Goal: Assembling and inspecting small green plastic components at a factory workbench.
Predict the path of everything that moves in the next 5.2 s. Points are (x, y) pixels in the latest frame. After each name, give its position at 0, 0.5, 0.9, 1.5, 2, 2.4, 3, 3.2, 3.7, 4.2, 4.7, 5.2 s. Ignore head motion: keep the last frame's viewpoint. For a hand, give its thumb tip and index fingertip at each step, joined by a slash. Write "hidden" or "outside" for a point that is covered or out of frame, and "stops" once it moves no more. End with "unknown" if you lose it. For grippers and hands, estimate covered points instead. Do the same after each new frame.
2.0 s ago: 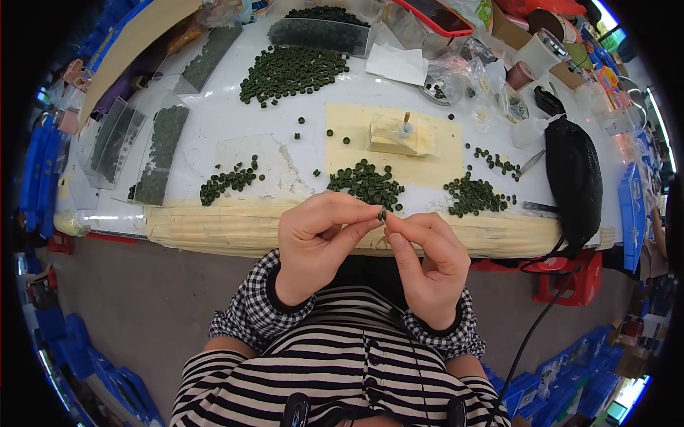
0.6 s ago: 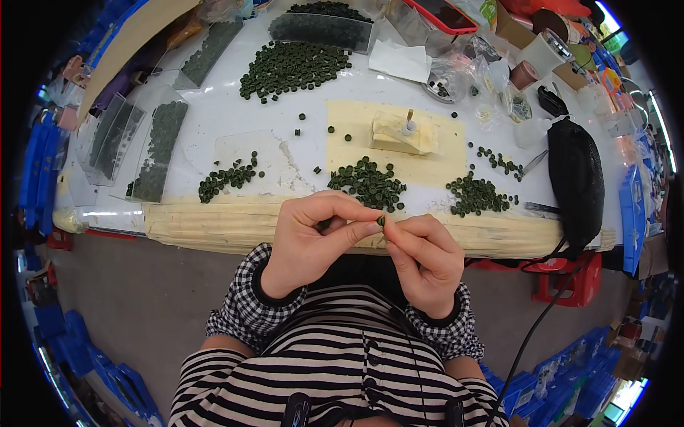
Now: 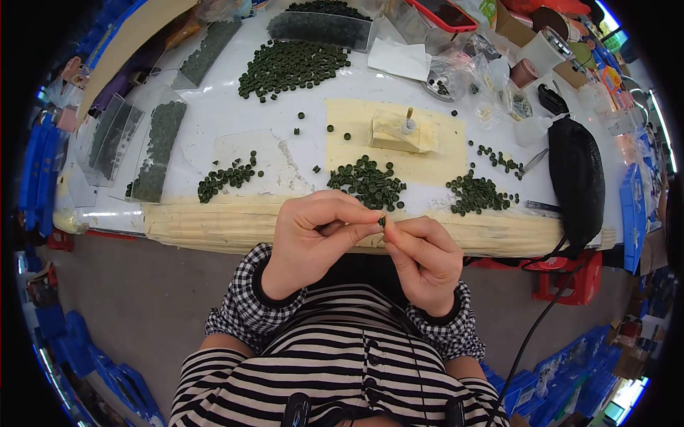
small green plastic component: (382, 222) (360, 192) hidden hidden hidden hidden hidden hidden hidden hidden hidden hidden
small green plastic insert: hidden hidden hidden (406, 211) (409, 213) (394, 223) (394, 222) (394, 221) (389, 217) (387, 211) (386, 218) (390, 217)
left hand: (371, 228)/(378, 215) (353, 198)/(354, 185) (318, 177)/(334, 160) (345, 191)/(384, 202) (364, 208)/(383, 202) (370, 218)/(384, 219) (381, 230)/(387, 210) (380, 229)/(387, 208) (379, 222)/(385, 209) (376, 224)/(382, 201) (368, 221)/(383, 204) (377, 226)/(385, 206)
right hand: (385, 244)/(384, 222) (453, 192)/(457, 185) (445, 192)/(448, 190) (403, 219)/(413, 208) (405, 224)/(412, 213) (393, 229)/(401, 220) (396, 225)/(403, 219) (394, 227)/(400, 218) (392, 224)/(398, 215) (389, 232)/(392, 213) (386, 236)/(388, 216) (395, 236)/(395, 215)

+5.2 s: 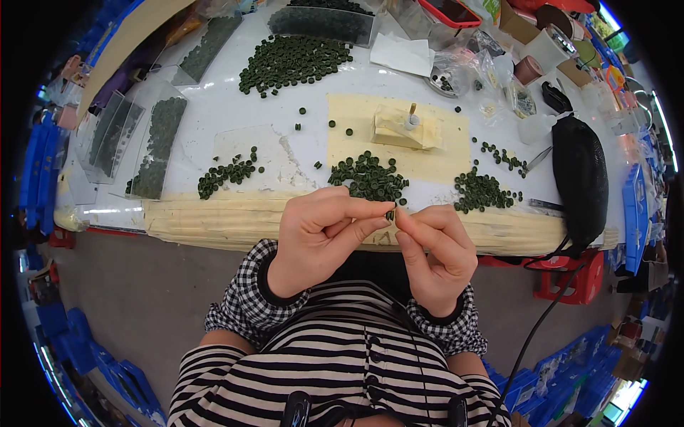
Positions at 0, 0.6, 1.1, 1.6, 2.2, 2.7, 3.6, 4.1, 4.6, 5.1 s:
small green plastic cap: (389, 216) (386, 216) (388, 216) (387, 216) (387, 215) (380, 201) hidden hidden hidden hidden
small green plastic insert: hidden hidden hidden hidden hidden hidden hidden (422, 215) (408, 223) (401, 222)
left hand: (379, 223)/(387, 203) (377, 225)/(382, 207) (379, 224)/(381, 207) (378, 224)/(383, 206) (377, 223)/(385, 205) (367, 209)/(370, 194) (320, 178)/(352, 165) (344, 200)/(378, 193) (362, 217)/(382, 197) (374, 229)/(385, 209)
right hand: (397, 234)/(398, 212) (389, 237)/(390, 215) (393, 236)/(393, 214) (392, 237)/(392, 215) (390, 236)/(390, 214) (414, 223)/(417, 204) (455, 208)/(462, 206) (423, 219)/(430, 209) (410, 228)/(411, 215) (399, 233)/(406, 223)

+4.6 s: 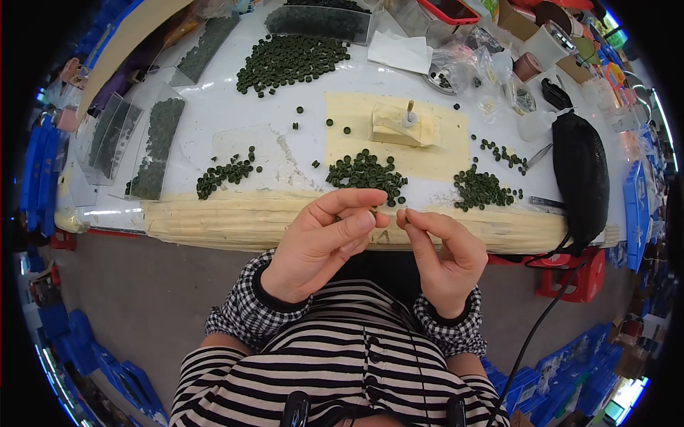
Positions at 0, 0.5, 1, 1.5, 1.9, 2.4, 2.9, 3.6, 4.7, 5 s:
small green plastic insert: (406, 221) (399, 220) (393, 220) (387, 218) (388, 215) (387, 219) (390, 219) (389, 222) hidden hidden
small green plastic cap: (374, 211) (382, 220) (387, 221) (385, 218) (385, 215) (384, 219) (386, 219) (387, 222) hidden hidden
left hand: (359, 215)/(380, 195) (372, 228)/(383, 208) (376, 233)/(384, 212) (374, 227)/(382, 209) (374, 225)/(380, 208) (374, 228)/(383, 210) (375, 227)/(385, 210) (374, 231)/(381, 216) (304, 166)/(328, 151) (330, 184)/(365, 176)
right hand: (408, 226)/(409, 213) (397, 232)/(404, 221) (394, 229)/(399, 217) (391, 234)/(394, 218) (393, 233)/(394, 215) (393, 236)/(393, 217) (392, 238)/(393, 216) (387, 241)/(389, 220) (447, 189)/(449, 183) (445, 196)/(449, 190)

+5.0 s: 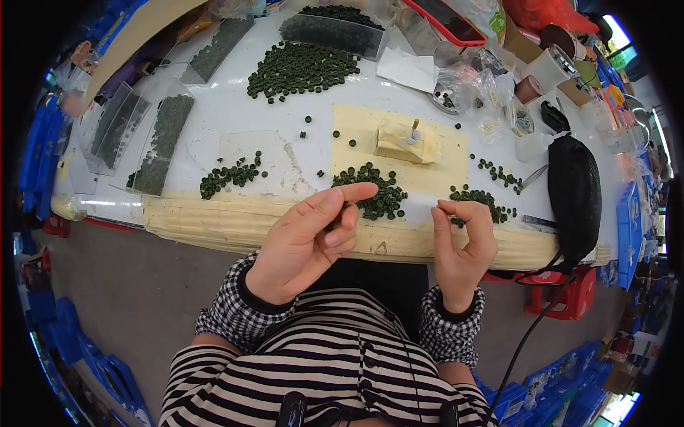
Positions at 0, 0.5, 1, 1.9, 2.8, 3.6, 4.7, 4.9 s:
small green plastic insert: (438, 206) (429, 220) (415, 228) (390, 230) (385, 224) (389, 228) (391, 232) (392, 233)
left hand: (334, 194)/(368, 188) (366, 218)/(387, 210) (370, 227)/(388, 211) (378, 243)/(383, 225) (372, 229)/(381, 214) (377, 237)/(384, 221) stops
right hand: (443, 211)/(447, 206) (429, 232)/(429, 214) (414, 237)/(414, 222) (395, 239)/(398, 227) (391, 245)/(390, 225) (394, 248)/(394, 227) stops

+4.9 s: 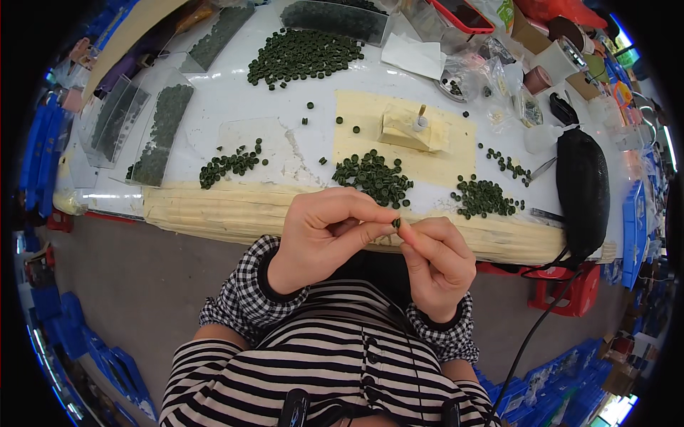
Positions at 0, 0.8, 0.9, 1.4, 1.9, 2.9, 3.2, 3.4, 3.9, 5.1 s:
small green plastic insert: hidden hidden hidden hidden hidden (420, 215) (420, 215) (417, 216) (400, 222) (400, 220)
left hand: (382, 226)/(392, 214) (377, 227)/(390, 217) (378, 227)/(390, 217) (374, 219)/(382, 207) (333, 171)/(343, 147) (371, 210)/(393, 190) (379, 224)/(393, 201) (383, 229)/(393, 207) (383, 232)/(391, 214) (386, 224)/(396, 209)
right hand: (399, 242)/(402, 221) (399, 244)/(396, 227) (399, 244)/(396, 227) (400, 234)/(401, 214) (452, 189)/(457, 181) (419, 224)/(419, 206) (420, 226)/(418, 209) (419, 226)/(417, 211) (399, 231)/(407, 218) (397, 240)/(401, 218)

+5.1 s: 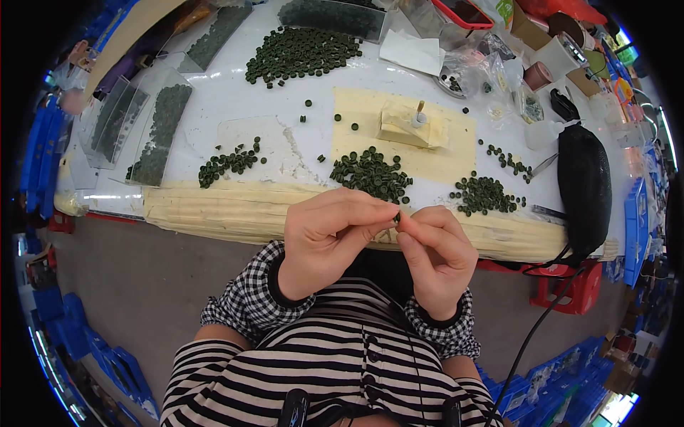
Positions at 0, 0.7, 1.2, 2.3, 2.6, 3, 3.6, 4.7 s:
small green plastic insert: hidden hidden hidden hidden (429, 213) (419, 225) (409, 223) (395, 220)
left hand: (385, 222)/(395, 206) (382, 222)/(393, 206) (379, 224)/(389, 210) (311, 165)/(353, 162) (360, 185)/(392, 182) (370, 203)/(397, 207) (371, 205)/(392, 209) (382, 232)/(388, 215)
right hand: (396, 238)/(400, 216) (394, 238)/(401, 214) (396, 238)/(401, 215) (455, 198)/(460, 194) (431, 218)/(435, 210) (420, 233)/(421, 220) (410, 229)/(412, 218) (395, 235)/(402, 219)

